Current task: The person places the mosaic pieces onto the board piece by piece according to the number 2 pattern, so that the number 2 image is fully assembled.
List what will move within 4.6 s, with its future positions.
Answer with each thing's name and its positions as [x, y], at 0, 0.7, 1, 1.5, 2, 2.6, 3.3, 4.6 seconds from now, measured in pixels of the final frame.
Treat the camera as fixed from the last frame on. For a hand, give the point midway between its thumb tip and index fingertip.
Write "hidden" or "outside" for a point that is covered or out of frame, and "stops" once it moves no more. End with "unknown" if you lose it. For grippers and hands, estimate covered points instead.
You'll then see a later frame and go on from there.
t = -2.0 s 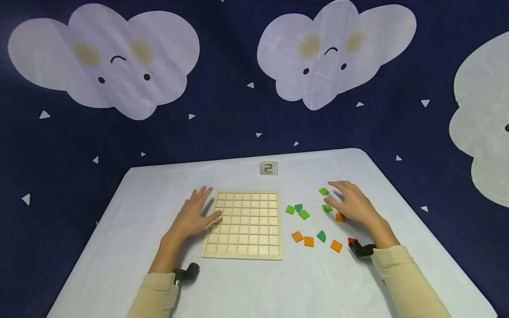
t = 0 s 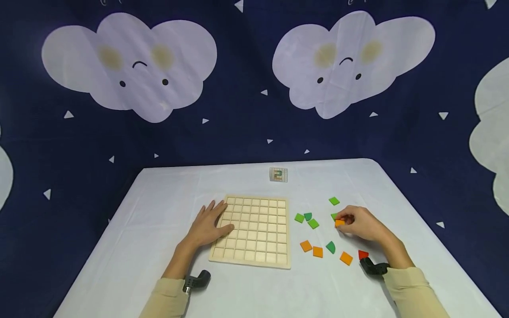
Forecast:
orange square tile: [340, 223] [327, 218] [321, 217] [313, 215] [305, 213] [295, 212] [279, 211] [254, 207]
orange square tile: [347, 258] [344, 258] [340, 255] [335, 251] [332, 248] [332, 247] hidden [334, 248]
right hand: [338, 224] [325, 220] [320, 219] [311, 217] [304, 214] [293, 213] [276, 213] [251, 209]

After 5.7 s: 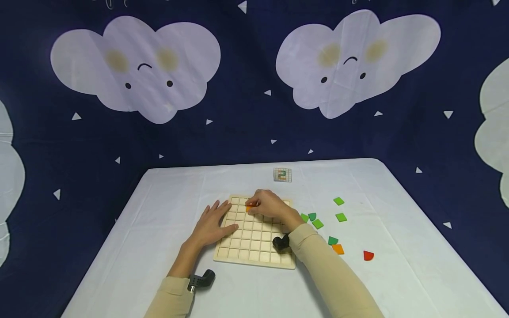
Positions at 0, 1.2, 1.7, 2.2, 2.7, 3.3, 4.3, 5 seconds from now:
light green square tile: [305, 217] [305, 217] [305, 217] [305, 217] [304, 218] [304, 218] [286, 210] [270, 208]
right hand: [247, 209] [270, 204] [284, 202] [294, 210] [301, 221] [303, 220] [285, 210] [269, 209]

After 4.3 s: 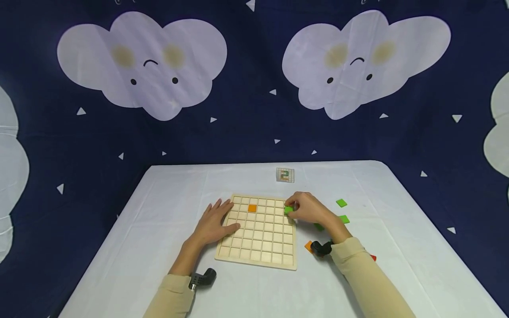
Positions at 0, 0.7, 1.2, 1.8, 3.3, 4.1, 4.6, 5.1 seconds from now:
light green square tile: [289, 210] [272, 208] [267, 208] [262, 209] stops
right hand: [287, 210] [271, 209] [267, 209] [260, 209] [278, 203] [295, 205] [305, 210] [312, 215]

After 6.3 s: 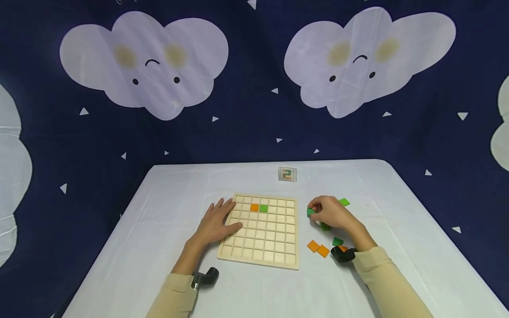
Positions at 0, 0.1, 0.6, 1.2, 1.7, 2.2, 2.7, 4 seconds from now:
dark green quarter-circle tile: [310, 213] [308, 212] [296, 208] [286, 208] [279, 208] [273, 209] stops
right hand: [311, 213] [309, 213] [297, 210] [287, 210] [279, 210] [272, 210] [271, 210] [299, 211]

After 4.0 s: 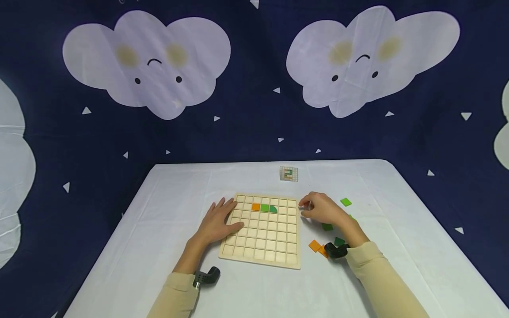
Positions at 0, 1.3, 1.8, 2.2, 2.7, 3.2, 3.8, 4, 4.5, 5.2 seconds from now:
light green square tile: [327, 227] [327, 226] [327, 228] [328, 228] [322, 225] [310, 222] [295, 217] [291, 216] [282, 216] [273, 216]
right hand: [301, 211] [328, 227] [328, 227] [328, 231] [321, 226] [310, 224] [295, 218] [290, 217] [281, 217] [272, 218]

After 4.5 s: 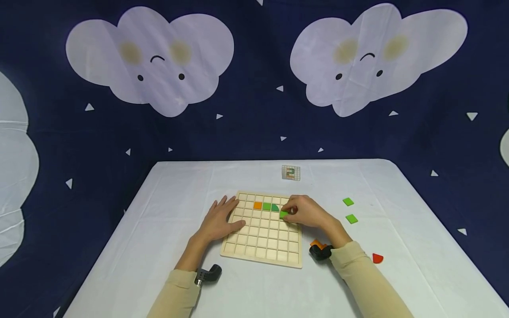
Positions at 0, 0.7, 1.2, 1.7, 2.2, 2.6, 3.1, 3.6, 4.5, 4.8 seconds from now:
right hand: [283, 216] [274, 217] [276, 217] [289, 213] [308, 216] [323, 223] [338, 229] [342, 235] [331, 234] [333, 243]

